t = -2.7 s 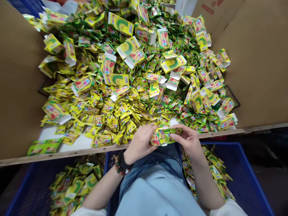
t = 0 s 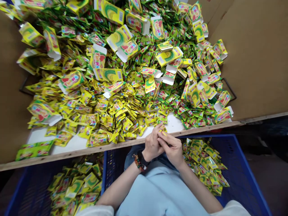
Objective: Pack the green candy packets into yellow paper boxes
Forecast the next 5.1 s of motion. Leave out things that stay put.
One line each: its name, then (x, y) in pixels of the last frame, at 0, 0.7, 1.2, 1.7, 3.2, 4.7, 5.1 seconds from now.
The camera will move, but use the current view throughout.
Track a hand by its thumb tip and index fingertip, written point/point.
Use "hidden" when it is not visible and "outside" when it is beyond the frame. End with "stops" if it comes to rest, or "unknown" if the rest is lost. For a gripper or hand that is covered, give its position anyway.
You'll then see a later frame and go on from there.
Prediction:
yellow paper box: (150, 85) (150, 85) (150, 85) (157, 81) (159, 131) hidden hidden
bunch of green candy packets: hidden (154, 115) (168, 124) (173, 123) hidden hidden hidden
left hand: (166, 141)/(164, 128) (147, 122)/(145, 118) (144, 107)/(150, 103) (151, 86)/(155, 80) unknown
right hand: (160, 140)/(157, 133) (161, 118)/(158, 115) (165, 123)/(166, 117) (176, 122)/(176, 119) (165, 129)/(163, 119) (173, 107)/(167, 99) (170, 113)/(171, 111)

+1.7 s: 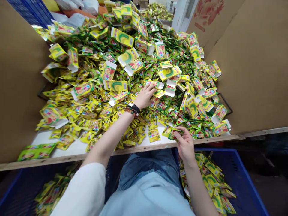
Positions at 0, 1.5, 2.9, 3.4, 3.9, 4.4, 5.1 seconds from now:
yellow paper box: (158, 93) (157, 138) hidden hidden hidden hidden hidden
yellow paper box: hidden (155, 102) (155, 102) (155, 102) (155, 102) (158, 98) (165, 137)
bunch of green candy packets: hidden hidden hidden (167, 123) (161, 129) (174, 132) (176, 132)
right hand: (174, 132)/(175, 129) (163, 138)/(162, 128) (172, 118)/(167, 110) (169, 123)/(170, 121) (163, 131)/(163, 128) (177, 131)/(177, 129) (178, 128)/(174, 127)

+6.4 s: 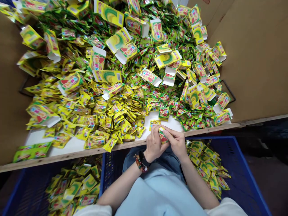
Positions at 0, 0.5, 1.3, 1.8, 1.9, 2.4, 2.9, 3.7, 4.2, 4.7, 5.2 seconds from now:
yellow paper box: (150, 77) (150, 77) (150, 77) (150, 77) (150, 77) (150, 77) (150, 77) (163, 120) (164, 133) (162, 137) (161, 138)
bunch of green candy packets: hidden hidden (165, 116) (168, 118) (168, 118) (167, 118) (165, 122) (179, 117) (172, 128) (167, 129) hidden
left hand: (167, 139)/(161, 125) (164, 128)/(160, 120) (160, 116)/(159, 117) (153, 115)/(152, 117) (152, 115)/(150, 117) (160, 118)/(157, 120) (164, 117)/(158, 116) (160, 126)/(161, 111) (167, 136)/(164, 123) (168, 139)/(162, 127) (167, 141)/(159, 131)
right hand: (163, 133)/(161, 125) (180, 139)/(179, 137) (167, 116)/(170, 115) (172, 116)/(172, 115) (173, 117)/(173, 116) (171, 118)/(171, 117) (169, 118)/(167, 116) (180, 121)/(180, 115) (173, 129)/(169, 124) (169, 131)/(166, 122) (163, 134)/(164, 121)

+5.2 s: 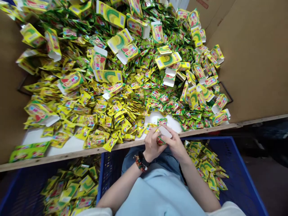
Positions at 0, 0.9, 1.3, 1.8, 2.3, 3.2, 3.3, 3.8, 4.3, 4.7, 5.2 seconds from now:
yellow paper box: (169, 79) (169, 79) (169, 79) (169, 79) (169, 79) (167, 118) (167, 119) (165, 135) (157, 138) stops
yellow paper box: (168, 61) (168, 61) (168, 61) (168, 61) (167, 60) (150, 88) stops
bunch of green candy packets: hidden hidden (160, 126) (170, 125) (180, 127) (182, 121) (181, 122) (172, 131) (161, 134) hidden hidden
left hand: (167, 140)/(160, 130) (159, 134)/(157, 123) (148, 127)/(151, 125) (158, 119)/(167, 118) (165, 80)/(175, 78) (161, 125)/(175, 114) (160, 128)/(170, 113) (163, 136)/(165, 125) (161, 136)/(159, 127) (163, 139)/(158, 128) (162, 139)/(160, 127)
right hand: (163, 134)/(164, 120) (180, 139)/(177, 135) (162, 124)/(162, 120) (170, 123)/(170, 119) (182, 125)/(182, 123) (187, 119)/(188, 116) (186, 120)/(188, 116) (172, 128)/(167, 126) (162, 134)/(160, 133) (165, 138)/(160, 129) (159, 138)/(156, 131)

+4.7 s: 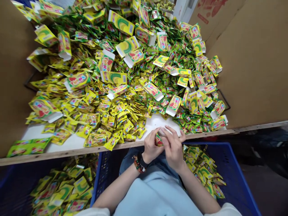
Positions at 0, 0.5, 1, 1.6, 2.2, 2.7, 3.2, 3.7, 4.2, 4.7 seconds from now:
yellow paper box: (153, 91) (153, 91) (153, 91) (153, 91) (153, 91) (156, 92) (162, 126) (162, 137) stops
bunch of green candy packets: hidden hidden hidden (157, 110) (160, 124) (178, 123) (179, 126) (168, 131) hidden hidden
left hand: (164, 140)/(160, 129) (163, 141)/(161, 128) (165, 142)/(163, 127) (147, 110)/(148, 112) (161, 123)/(155, 122) (150, 95)/(157, 91) (160, 131)/(166, 119) (165, 142)/(166, 127) (167, 143)/(161, 129) (166, 142)/(161, 128)
right hand: (166, 139)/(162, 130) (160, 139)/(158, 132) (167, 143)/(162, 135) (161, 112)/(158, 113) (167, 121)/(166, 124) (176, 122)/(176, 119) (178, 124)/(178, 122) (167, 133)/(167, 128) (168, 135)/(174, 122) (163, 135)/(159, 129)

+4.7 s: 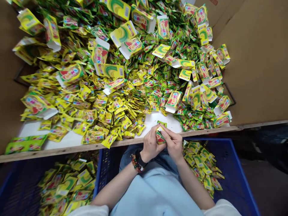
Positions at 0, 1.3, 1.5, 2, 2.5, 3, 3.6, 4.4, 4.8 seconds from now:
yellow paper box: (173, 101) (173, 101) (173, 101) (175, 102) (174, 113) (162, 134) (160, 135) stops
bunch of green candy packets: hidden (161, 122) (160, 125) (187, 125) (189, 124) (173, 128) hidden hidden hidden
left hand: (165, 140)/(161, 126) (156, 124)/(155, 118) (161, 124)/(161, 121) (166, 103)/(181, 98) (166, 115)/(169, 106) (163, 138)/(159, 126) (164, 138)/(158, 125) (164, 140)/(155, 126) (159, 138)/(158, 126)
right hand: (162, 133)/(158, 127) (171, 119)/(169, 119) (166, 121)/(164, 121) (189, 125)/(188, 122) (193, 124)/(194, 122) (173, 128)/(169, 123) (168, 135)/(167, 125) (158, 141)/(158, 130) (159, 139)/(159, 130)

